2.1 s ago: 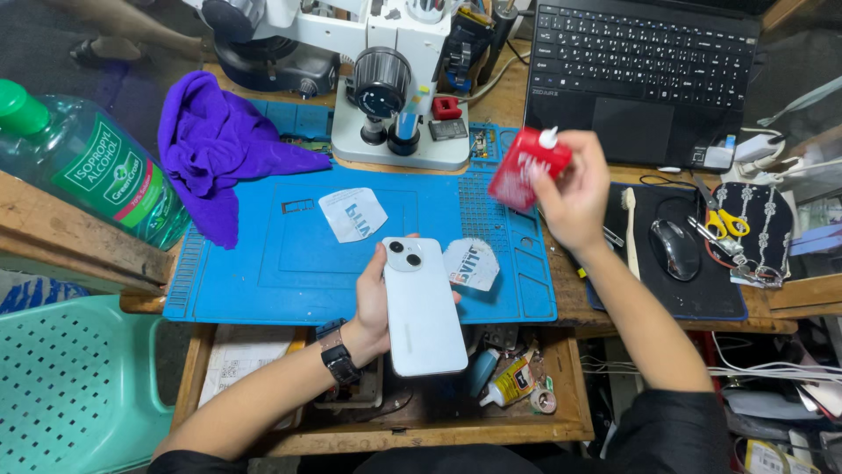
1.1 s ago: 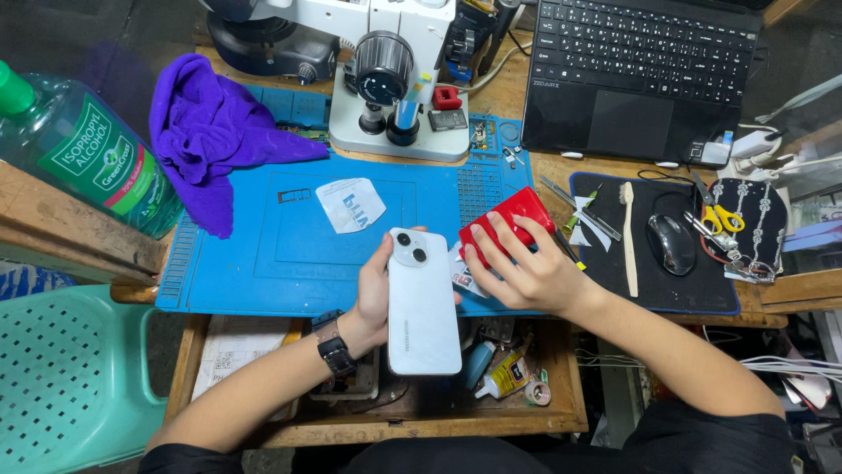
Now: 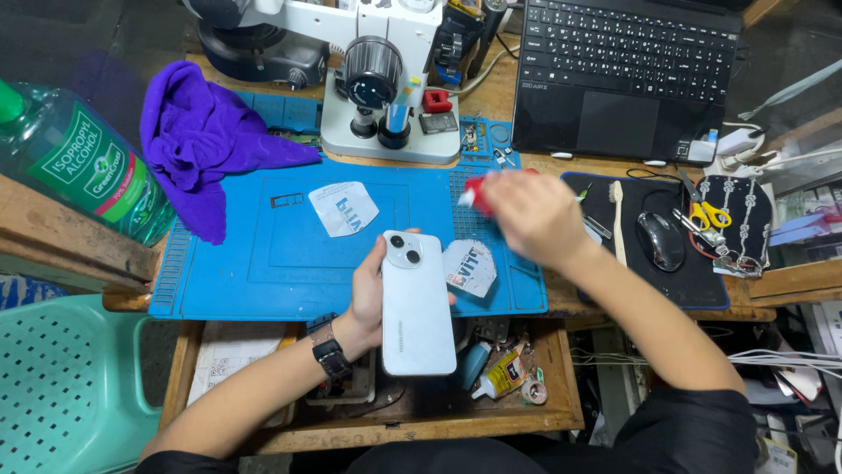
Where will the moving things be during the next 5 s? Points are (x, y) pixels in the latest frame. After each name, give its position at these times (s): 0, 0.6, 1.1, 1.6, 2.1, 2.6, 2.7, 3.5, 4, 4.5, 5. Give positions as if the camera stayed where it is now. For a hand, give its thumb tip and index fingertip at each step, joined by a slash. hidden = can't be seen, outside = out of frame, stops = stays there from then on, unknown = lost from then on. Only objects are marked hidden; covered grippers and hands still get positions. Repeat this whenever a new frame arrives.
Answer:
red lighter fluid can: (489, 194) (502, 78) stops
right hand: (495, 207)/(488, 186) (498, 66)/(524, 56) (484, 173)/(484, 169) (469, 247)/(468, 255) (465, 243)/(462, 251) (465, 240)/(461, 249) (464, 238)/(461, 247) (462, 237)/(460, 246) (460, 233)/(458, 242) stops

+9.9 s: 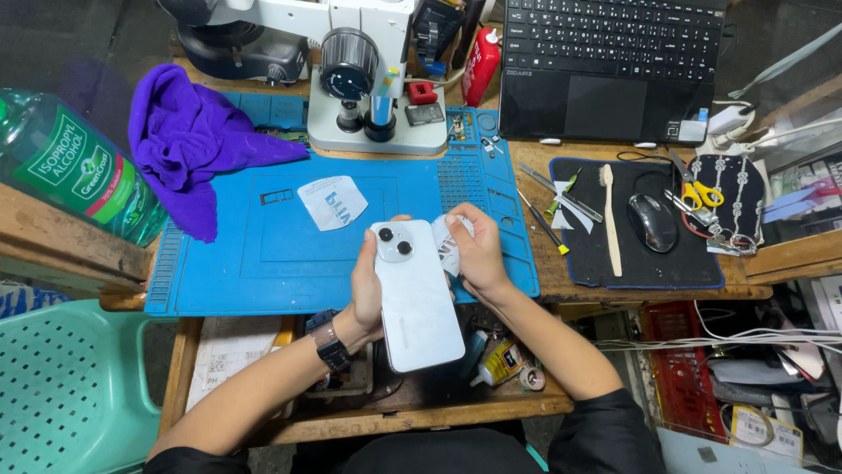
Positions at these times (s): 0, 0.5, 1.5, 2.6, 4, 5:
white printed plastic pry card: (449, 245) (449, 244) (452, 249) (454, 250) (464, 253) (463, 256)
left hand: (368, 228)/(415, 222) (369, 226)/(417, 221) (370, 226)/(421, 224) (374, 225)/(426, 228) (380, 226)/(429, 229) (383, 224)/(432, 230)

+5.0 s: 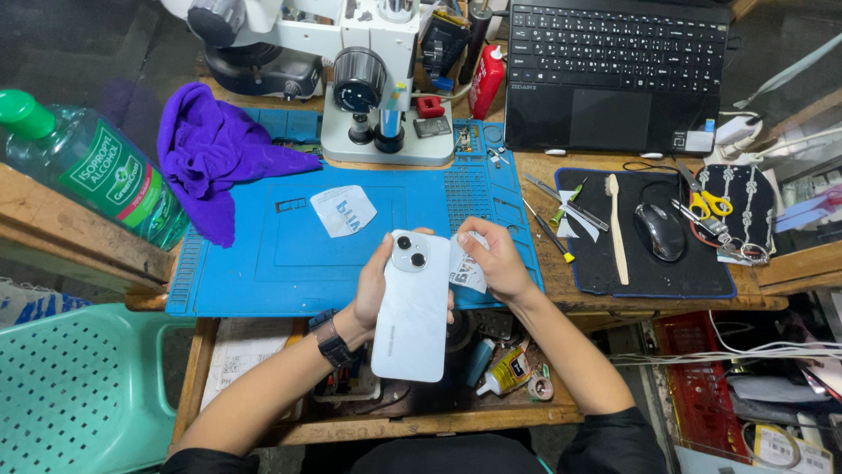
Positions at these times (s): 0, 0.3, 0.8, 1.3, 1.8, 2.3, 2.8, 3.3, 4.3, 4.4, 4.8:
right hand: (459, 236)/(456, 247) (457, 238)/(456, 251) (458, 235)/(455, 246) (455, 239)/(455, 251) (451, 241)/(451, 252) (457, 244)/(458, 255) (462, 246)/(460, 259) (461, 251)/(465, 262) (466, 247)/(464, 259) (468, 246)/(466, 258) (473, 242)/(470, 252)

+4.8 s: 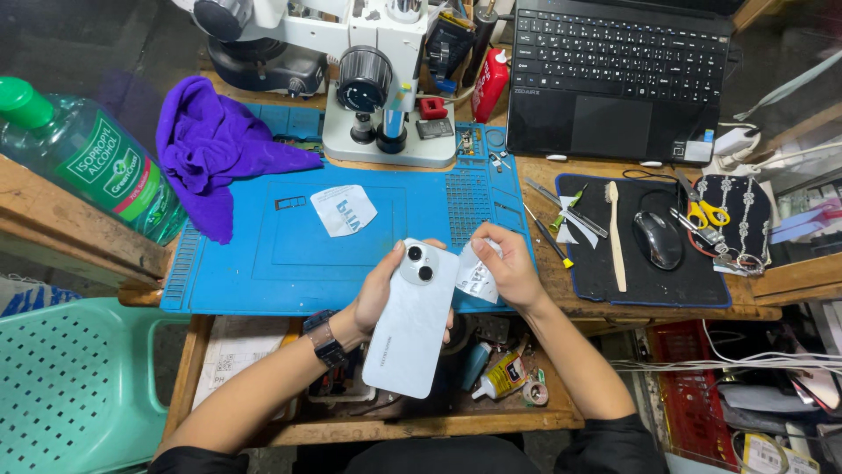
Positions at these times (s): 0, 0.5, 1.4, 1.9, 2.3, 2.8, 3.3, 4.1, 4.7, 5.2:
white smartphone: (412, 317) (409, 318) (407, 319) (415, 316) (417, 324) (401, 349) (407, 342) (418, 316) (413, 307) (412, 307)
white printed plastic pry card: (478, 271) (478, 275) (477, 281) (481, 278) (486, 283) (472, 308) (473, 293) (476, 274) (472, 262) (472, 259)
left hand: (401, 239)/(447, 249) (402, 239)/(447, 252) (403, 239)/(450, 251) (400, 240)/(449, 246) (397, 255)/(451, 259) (377, 277)/(436, 282) (377, 272)/(436, 269) (395, 245)/(450, 251) (395, 232)/(449, 247) (397, 231)/(449, 245)
right hand: (474, 243)/(470, 253) (470, 246)/(468, 260) (464, 254)/(463, 263) (474, 247)/(465, 256) (479, 291)/(471, 297) (567, 393)/(567, 311) (477, 326)/(509, 252) (469, 268)/(460, 268) (465, 258)/(459, 256) (469, 254)/(463, 254)

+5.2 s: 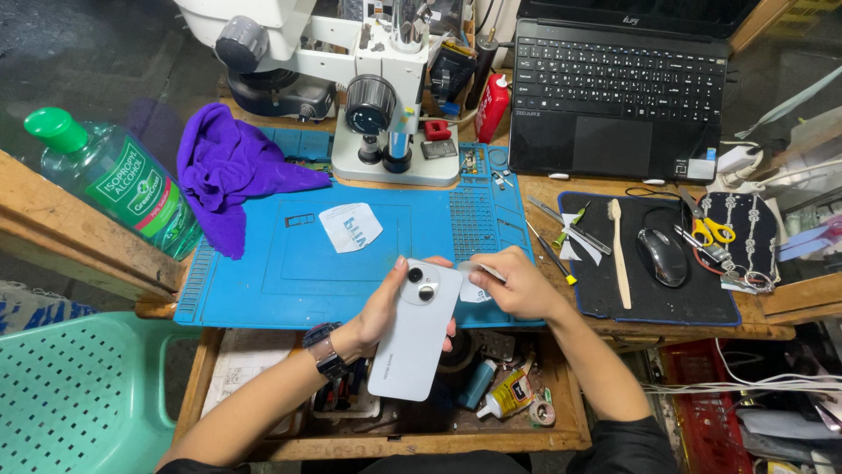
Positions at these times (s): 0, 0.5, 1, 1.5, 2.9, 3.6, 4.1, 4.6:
white smartphone: (414, 329) (414, 329) (415, 328) (416, 329) (415, 329) (419, 328) (445, 289) (467, 261)
white printed plastic pry card: (475, 282) (474, 279) (471, 278) (474, 279) (477, 276) (476, 274) (494, 242) (514, 205)
left hand: (400, 254)/(452, 268) (400, 254)/(449, 268) (402, 251)/(451, 266) (405, 251)/(453, 267) (408, 252)/(455, 267) (413, 250)/(456, 263) (472, 240)/(474, 203) (492, 295)/(471, 228)
right hand: (471, 277)/(466, 277) (468, 275)/(463, 275) (467, 274)/(459, 271) (469, 275)/(459, 273) (467, 274)/(464, 273) (460, 266)/(475, 274) (480, 209)/(477, 207) (504, 209)/(489, 199)

